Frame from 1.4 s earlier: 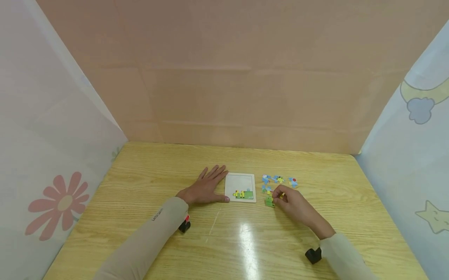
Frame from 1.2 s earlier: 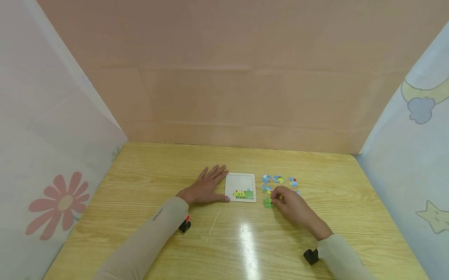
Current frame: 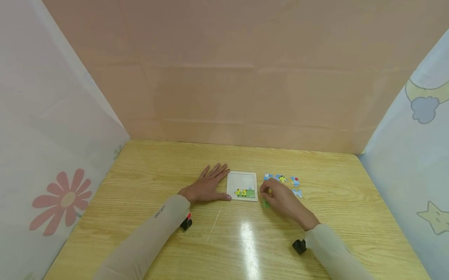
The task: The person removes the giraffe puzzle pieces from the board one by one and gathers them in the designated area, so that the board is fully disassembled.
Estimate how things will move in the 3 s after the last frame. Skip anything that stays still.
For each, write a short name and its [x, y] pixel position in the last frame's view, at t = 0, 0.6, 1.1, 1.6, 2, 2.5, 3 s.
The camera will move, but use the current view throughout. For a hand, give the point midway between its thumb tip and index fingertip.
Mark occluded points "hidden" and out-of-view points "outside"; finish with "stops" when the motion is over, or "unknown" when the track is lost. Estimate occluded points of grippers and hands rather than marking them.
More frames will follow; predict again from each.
yellow and green giraffe-legs puzzle piece: [241, 193] [241, 193] [240, 193] [240, 193] [241, 192] [255, 195] [275, 197]
right hand: [266, 197] [247, 196] [247, 196] [248, 195] [250, 193] [265, 197] [286, 199]

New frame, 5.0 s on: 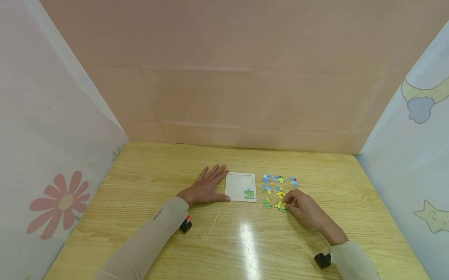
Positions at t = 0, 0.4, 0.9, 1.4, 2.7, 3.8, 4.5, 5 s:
green and pale blue corner puzzle piece: [249, 194] [249, 194] [249, 194] [248, 193] [249, 194] [282, 195] [298, 205] [299, 206]
right hand: [289, 207] [288, 207] [270, 198] [253, 195] [253, 191] [287, 192] [304, 202] [302, 204]

